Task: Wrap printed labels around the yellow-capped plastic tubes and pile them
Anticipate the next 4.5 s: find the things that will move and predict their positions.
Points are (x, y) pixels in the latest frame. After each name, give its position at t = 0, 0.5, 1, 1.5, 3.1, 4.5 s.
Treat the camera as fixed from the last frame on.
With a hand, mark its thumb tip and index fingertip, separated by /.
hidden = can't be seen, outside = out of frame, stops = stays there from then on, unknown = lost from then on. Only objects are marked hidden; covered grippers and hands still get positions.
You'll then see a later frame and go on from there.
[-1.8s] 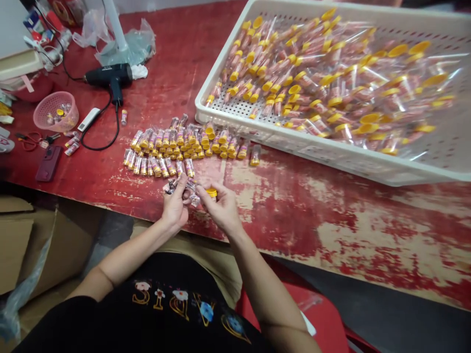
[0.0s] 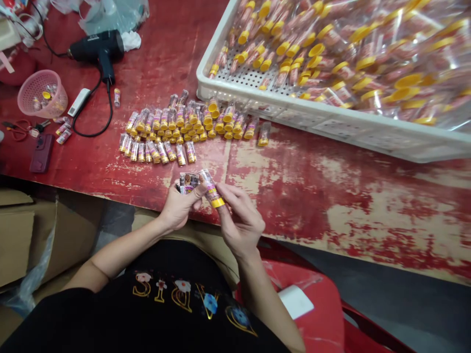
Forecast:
stack of printed labels: (188, 182) (186, 183) (175, 177) (186, 173) (195, 164) (188, 183)
yellow-capped plastic tube: (211, 189) (206, 185) (201, 151) stops
yellow-capped plastic tube: hidden hidden hidden hidden (241, 162) (212, 185)
left hand: (210, 184)/(200, 189) (211, 185)/(199, 185) (183, 163)/(184, 170) (199, 165)/(202, 168) (211, 150)/(206, 155) (221, 197)/(205, 184)
right hand: (218, 206)/(223, 187) (215, 197)/(216, 186) (331, 68)/(322, 83) (304, 85)/(297, 84) (239, 160)/(228, 158) (221, 197)/(224, 188)

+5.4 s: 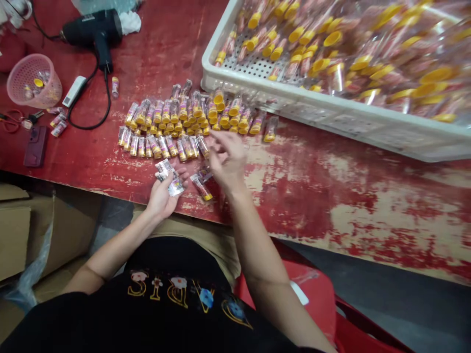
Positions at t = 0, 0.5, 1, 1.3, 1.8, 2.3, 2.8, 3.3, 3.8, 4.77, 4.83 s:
stack of printed labels: (169, 177) (179, 176) (175, 174) (178, 173) (187, 174) (193, 177) (192, 181) (190, 178) (165, 181) (152, 171) (152, 171)
yellow-capped plastic tube: (219, 145) (219, 184) (236, 175) (241, 187) (223, 195) (220, 190) (212, 187) (209, 183) (177, 145) stops
yellow-capped plastic tube: (202, 187) (202, 187) (202, 187) (202, 187) (202, 187) (202, 187) (202, 187) (202, 187) (202, 187) (181, 186) (185, 186)
left hand: (175, 171)/(178, 162) (198, 168)/(193, 164) (193, 163)/(186, 169) (196, 164)/(189, 171) (211, 174)/(199, 172) (221, 186)/(210, 180) (222, 193)/(213, 186) (218, 187)/(211, 173) (171, 172)/(173, 173) (166, 160)/(159, 159) (165, 161)/(157, 157)
right hand: (216, 146)/(212, 135) (200, 182)/(205, 183) (238, 177)/(225, 178) (251, 195)/(244, 179) (231, 214)/(235, 202) (225, 208)/(233, 187) (221, 200)/(226, 191) (218, 196)/(220, 186) (201, 155)/(198, 146) (178, 189)/(177, 187) (184, 191)/(179, 185)

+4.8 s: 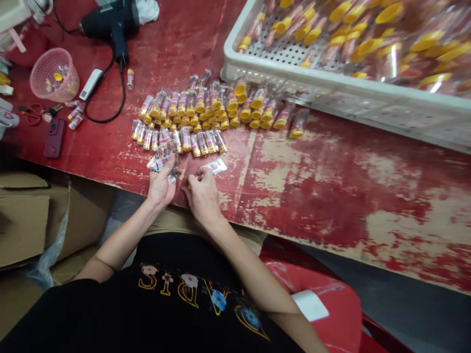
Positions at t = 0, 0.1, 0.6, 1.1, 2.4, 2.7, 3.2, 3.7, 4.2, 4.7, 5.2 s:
stack of printed labels: (163, 165) (163, 165) (184, 172) (184, 169) (202, 177) (201, 178) (183, 174) (184, 177) (184, 175) (191, 168) (205, 165)
yellow-capped plastic tube: (193, 181) (196, 181) (233, 174) (254, 179) (229, 180) (225, 180) (207, 147) (174, 142) hidden hidden hidden
left hand: (178, 153)/(171, 152) (177, 154)/(169, 150) (202, 165)/(196, 168) (198, 155)/(193, 165) (226, 192)/(213, 175) (225, 193)/(213, 179) (186, 160)/(195, 163) (195, 168)/(192, 169) (196, 167)/(190, 167) (206, 160)/(196, 162) (220, 158)/(207, 160)
right hand: (189, 185)/(188, 182) (195, 186)/(190, 180) (210, 169)/(213, 170) (243, 183)/(241, 164) (235, 198)/(237, 182) (233, 197)/(238, 183) (216, 155)/(212, 147) (197, 180)/(199, 186) outside outside (241, 160)/(231, 139)

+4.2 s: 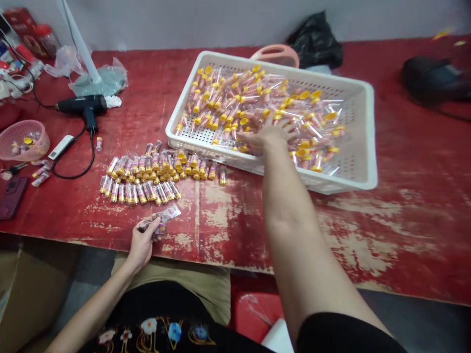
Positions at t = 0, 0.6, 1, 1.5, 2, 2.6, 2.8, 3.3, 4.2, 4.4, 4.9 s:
stack of printed labels: (153, 226) (158, 218) (169, 215) (169, 218) (172, 216) (171, 221) (168, 221) (170, 222) (168, 220) (167, 221) (171, 230)
yellow-capped plastic tube: hidden hidden hidden hidden hidden (215, 228) (200, 218) (202, 229) (194, 231) (191, 232) (188, 227)
yellow-capped plastic tube: hidden hidden (202, 206) (202, 212) (208, 220) stops
yellow-capped plastic tube: hidden hidden (199, 186) (192, 202) stops
left hand: (161, 219)/(158, 217) (169, 213)/(162, 212) (179, 210)/(171, 210) (182, 212)/(176, 211) (185, 213)/(178, 215) (186, 216)/(180, 216) (181, 212)/(177, 215) (181, 213)/(179, 215) (185, 218)/(178, 216) (184, 217)/(177, 216) (194, 233)/(184, 223)
right hand: (243, 119)/(271, 114) (261, 125)/(265, 111) (197, 207)/(186, 191) (196, 214)/(195, 211) (238, 227)/(236, 211) (202, 228)/(207, 218) (196, 218)/(195, 218) (200, 229)/(209, 222) (201, 245)/(202, 233) (198, 248)/(201, 235) (198, 244)/(196, 229)

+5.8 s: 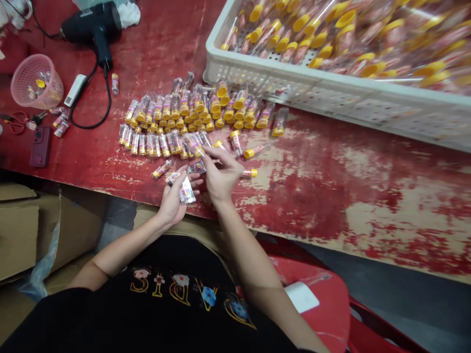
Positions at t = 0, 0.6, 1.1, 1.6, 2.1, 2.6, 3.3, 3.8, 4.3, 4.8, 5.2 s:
stack of printed labels: (182, 186) (184, 180) (178, 180) (177, 179) (179, 179) (181, 178) (180, 178) (184, 180) (190, 191) (187, 191) (176, 181)
yellow-capped plastic tube: (247, 174) (213, 183) (218, 187) (226, 186) (216, 198) (215, 198) (227, 204) (216, 197) (213, 190) (206, 186) (205, 151)
left hand: (188, 171)/(189, 166) (201, 170)/(196, 173) (196, 173)/(189, 174) (196, 169)/(186, 179) (197, 167)/(190, 177) (206, 176)/(195, 178) (201, 169)/(195, 171) (209, 175)/(204, 176) (219, 196)/(204, 182) (215, 195)/(204, 183) (192, 175)/(191, 171)
right hand: (199, 154)/(198, 149) (207, 186)/(211, 181) (199, 182)/(204, 182) (223, 190)/(219, 173) (220, 208)/(223, 189) (224, 216)/(228, 195) (233, 217)/(240, 199) (224, 218)/(227, 204) (223, 202)/(227, 189) (218, 199)/(220, 187) (216, 161)/(216, 153)

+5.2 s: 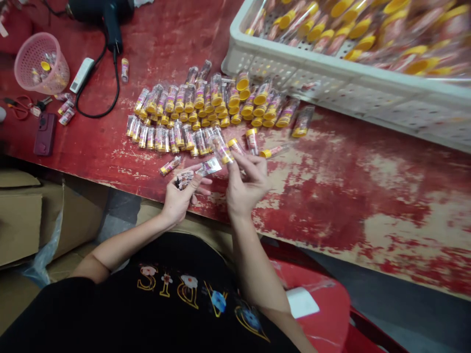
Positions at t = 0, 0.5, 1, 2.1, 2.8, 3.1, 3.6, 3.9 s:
stack of printed labels: (185, 178) (160, 163) (164, 153) (166, 165) (179, 176) (180, 178) (172, 173) (145, 165)
yellow-capped plastic tube: (222, 148) (201, 135) (202, 136) (202, 136) (202, 136) (202, 136) (202, 136) hidden
yellow-capped plastic tube: (189, 136) (189, 136) (177, 138) (192, 161) (202, 174) (202, 177) (195, 169) (173, 146)
left hand: (205, 173)/(202, 168) (178, 160)/(173, 146) (170, 146)/(173, 139) (188, 163)/(188, 163) (196, 174)/(194, 150) (197, 177)/(195, 155) (191, 170)/(190, 150) (156, 156)/(159, 149)
right hand: (232, 159)/(232, 150) (212, 155)/(215, 137) (214, 157)/(215, 142) (193, 153)/(191, 143) (198, 173)/(200, 150) (198, 175)/(197, 157) (192, 167)/(190, 152) (168, 141)/(171, 134)

